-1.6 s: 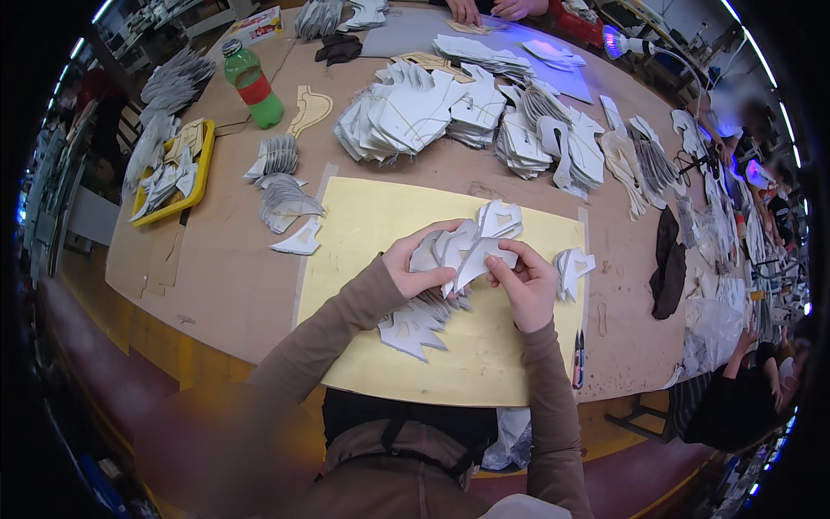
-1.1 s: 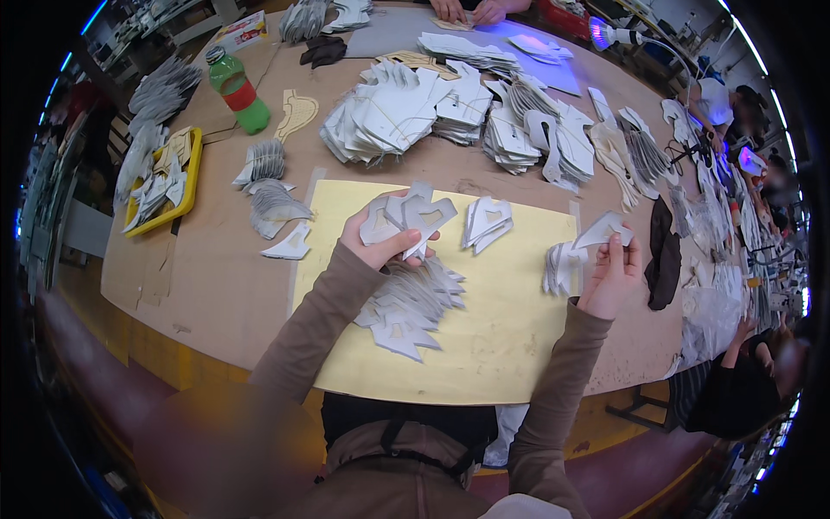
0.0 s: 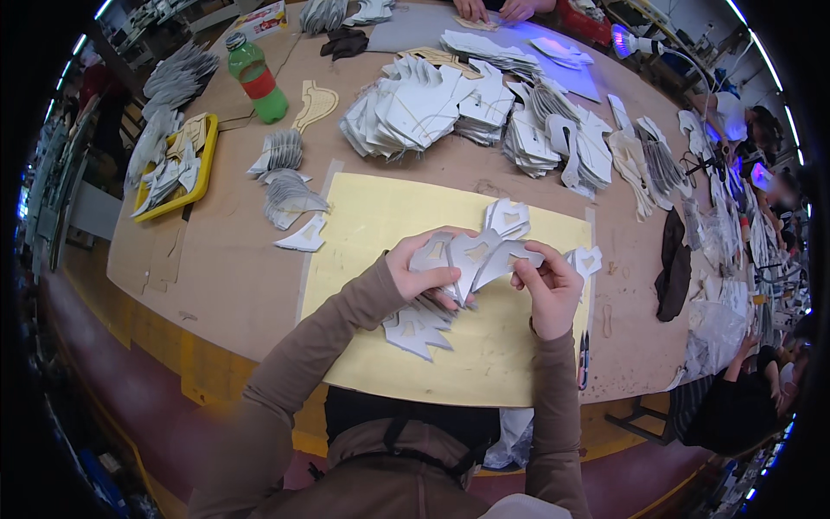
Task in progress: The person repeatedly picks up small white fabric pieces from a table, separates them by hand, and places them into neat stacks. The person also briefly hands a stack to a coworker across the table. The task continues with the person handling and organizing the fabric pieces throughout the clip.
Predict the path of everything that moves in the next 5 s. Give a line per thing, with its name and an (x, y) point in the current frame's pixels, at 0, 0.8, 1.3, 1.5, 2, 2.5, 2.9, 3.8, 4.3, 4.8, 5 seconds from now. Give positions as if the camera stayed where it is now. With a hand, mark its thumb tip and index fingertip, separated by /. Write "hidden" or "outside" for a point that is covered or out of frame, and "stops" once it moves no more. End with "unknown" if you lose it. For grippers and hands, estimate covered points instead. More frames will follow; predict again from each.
bunch of white fabric pieces: (454, 259) (433, 232) (441, 245) (446, 266) (450, 273) hidden hidden hidden hidden hidden hidden
bunch of white fabric pieces: (440, 288) (440, 288) (440, 288) (440, 288) (440, 288) (440, 288) (440, 288) (426, 286) (491, 264) (485, 247) (491, 248)
small white fabric piece: (506, 259) (519, 232) (510, 220) (510, 220) (510, 220) hidden hidden hidden hidden hidden hidden
small white fabric piece: hidden hidden (457, 238) (476, 269) (578, 266) hidden hidden hidden hidden hidden hidden
left hand: (458, 272)/(475, 240) (399, 192)/(450, 208) (427, 217)/(461, 218) (451, 252)/(476, 240) (464, 276)/(473, 226) (430, 226)/(417, 166) (408, 195)/(406, 161) (437, 228)/(450, 223) (455, 265)/(455, 245) (448, 317)/(462, 238) (437, 301)/(465, 240)
right hand: (517, 265)/(519, 244) (533, 231)/(539, 212) (518, 235)/(522, 211) (506, 249)/(502, 236) (576, 251)/(583, 232) (535, 210)/(537, 191) (529, 222)/(540, 198) (448, 286)/(458, 265) (519, 250)/(527, 227) (512, 238)/(508, 220) (513, 244)/(517, 220)

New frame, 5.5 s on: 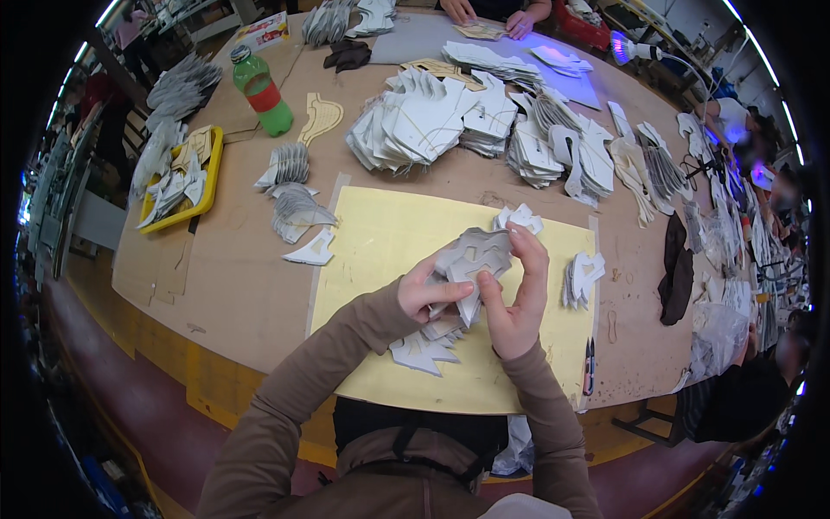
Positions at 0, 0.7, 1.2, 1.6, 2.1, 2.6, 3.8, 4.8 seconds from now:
bunch of white fabric pieces: (471, 262) (467, 271) (465, 271) (457, 259) (431, 228) (449, 245) (436, 237) (451, 250)
small white fabric piece: hidden hidden (484, 270) (481, 264) (604, 242) hidden hidden hidden
left hand: (464, 283)/(482, 260) (476, 304)/(484, 257) (455, 263)/(480, 240) (461, 258)/(465, 226) (437, 235)/(428, 196) (452, 255)/(441, 211) (438, 240)/(435, 212) (438, 257)/(455, 218)
right hand: (484, 274)/(511, 237) (497, 272)/(501, 238) (514, 266)/(516, 250) (502, 264)/(506, 247) (620, 243)/(622, 233) (548, 229)/(551, 215) (600, 245)/(602, 236) (612, 252)/(611, 245)

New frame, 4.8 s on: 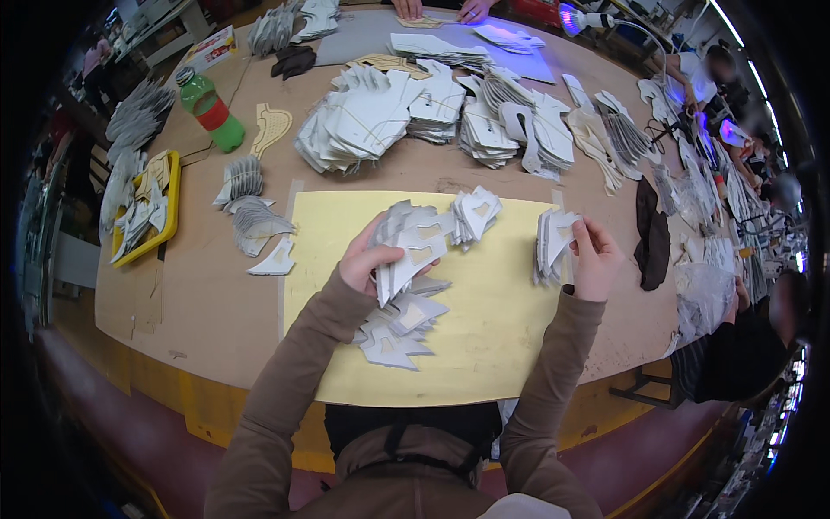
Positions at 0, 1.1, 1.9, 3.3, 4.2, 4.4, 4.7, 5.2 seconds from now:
bunch of white fabric pieces: (410, 243) (414, 247) (416, 253) (404, 238) (415, 238) (418, 241) (418, 251) (394, 226)
small white fabric piece: hidden hidden hidden hidden (438, 263) (469, 256) (454, 254) (548, 217)
left hand: (397, 251)/(412, 210) (415, 249)/(421, 218) (405, 269)/(423, 228) (401, 233)/(412, 207) (417, 252)/(416, 216) (416, 248)/(422, 220) (425, 260)/(423, 233) (387, 233)/(388, 205)
right hand: (581, 225)/(580, 218) (463, 257)/(468, 235) (472, 247)/(473, 228) (468, 249)/(467, 230) (459, 264)/(461, 241) (484, 252)/(487, 229) (478, 247)/(481, 228) (565, 224)/(566, 209)

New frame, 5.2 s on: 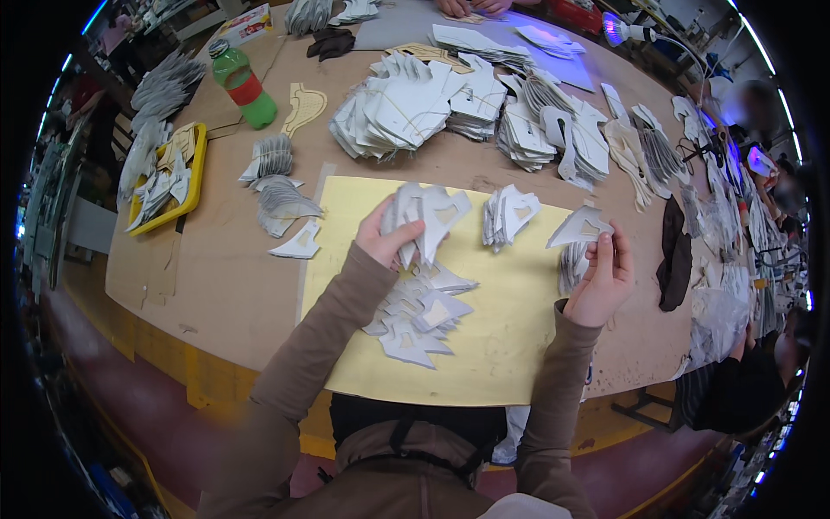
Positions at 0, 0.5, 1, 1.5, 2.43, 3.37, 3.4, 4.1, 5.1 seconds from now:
bunch of white fabric pieces: (425, 219) (439, 229) (443, 239) (443, 231) (455, 240) (442, 253) (443, 252) (447, 246) (417, 223)
small white fabric piece: (581, 227) (594, 257) (594, 257) hidden hidden hidden hidden hidden hidden
small white fabric piece: hidden hidden (474, 244) (557, 219) (594, 264) hidden hidden hidden hidden
small white fabric piece: hidden hidden hidden hidden hidden (483, 240) (482, 239) (482, 243) (621, 254)
left hand: (419, 225)/(421, 197) (434, 233)/(432, 209) (434, 234)/(445, 216) (426, 222)/(446, 210) (455, 251)/(461, 225) (457, 263)/(460, 234) (458, 261)/(463, 234) (452, 263)/(456, 207) (406, 218)/(421, 207)
right hand: (597, 235)/(599, 220) (507, 238)/(514, 213) (480, 253)/(491, 225) (578, 225)/(582, 209) (511, 253)/(518, 228) (506, 244)/(508, 224) (498, 246)/(499, 228) (485, 255)/(486, 233) (628, 255)/(636, 242)

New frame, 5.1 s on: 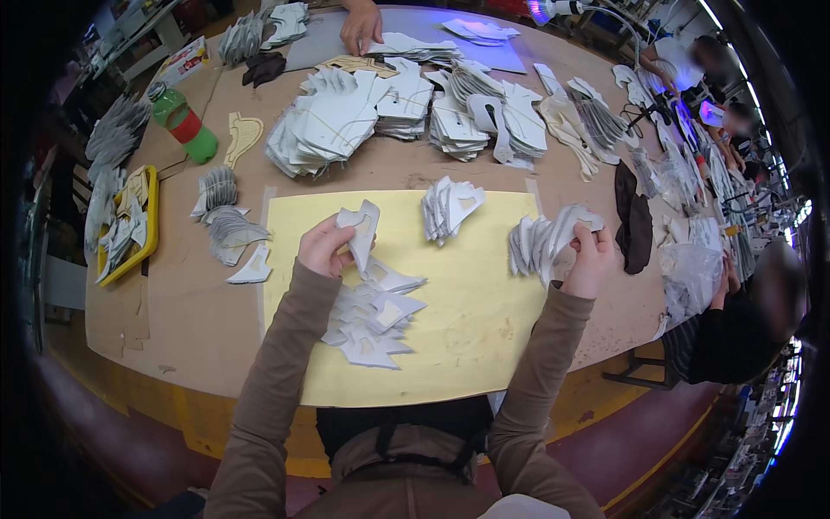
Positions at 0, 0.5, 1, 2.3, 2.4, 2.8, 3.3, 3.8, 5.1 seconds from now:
bunch of white fabric pieces: (359, 231) (396, 237) hidden hidden hidden hidden hidden hidden hidden
bunch of white fabric pieces: hidden hidden hidden (387, 298) (374, 293) (336, 284) (363, 253) (375, 247) (355, 248)
left hand: (347, 228)/(361, 215) (377, 237)/(382, 231) (350, 225)/(359, 211) (395, 312)/(387, 268) (374, 296)/(375, 263) (316, 284)/(344, 265) (366, 262)/(365, 233) (360, 244)/(378, 226) (346, 234)/(361, 211)
right hand: (579, 225)/(586, 211) (516, 224)/(522, 205) (472, 198)/(482, 174) (404, 308)/(396, 290) (408, 303)/(407, 271) (429, 224)/(445, 178) (390, 249)/(396, 212) (399, 241)/(401, 219) (409, 226)/(416, 197)

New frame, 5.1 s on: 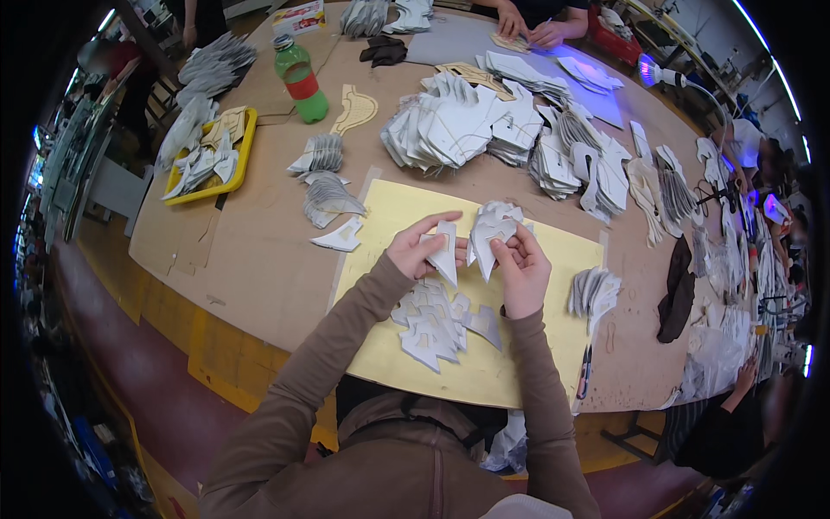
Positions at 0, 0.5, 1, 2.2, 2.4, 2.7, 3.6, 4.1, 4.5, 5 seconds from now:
bunch of white fabric pieces: (444, 248) (439, 245) (448, 250) (425, 236) (433, 249) (447, 271) (610, 303) (598, 295) stops
bunch of white fabric pieces: hidden hidden hidden (431, 312) (431, 312) (431, 312) (431, 312) (431, 312) (427, 307) (454, 306)
small white fabric piece: (490, 243) (499, 247) (504, 245) (520, 249) stops
small white fabric piece: (485, 323) (485, 323) (485, 323) (478, 324) (495, 311) (468, 276) hidden hidden hidden hidden
left hand: (442, 234)/(457, 216) (409, 200)/(453, 208) (448, 249)/(462, 224) (408, 197)/(445, 207) (418, 202)/(456, 218) (428, 216)/(469, 229) (389, 194)/(418, 194) (397, 194)/(419, 193) (401, 194)/(426, 195) (413, 202)/(436, 203)
right hand: (496, 243)/(507, 220) (507, 251)/(510, 224) (506, 246)/(516, 221) (483, 335)/(486, 312) (507, 307)/(511, 289) (482, 270)/(486, 252) (621, 298)/(630, 293) (588, 303)/(601, 292) (430, 319)/(447, 280) (455, 316)/(464, 298)

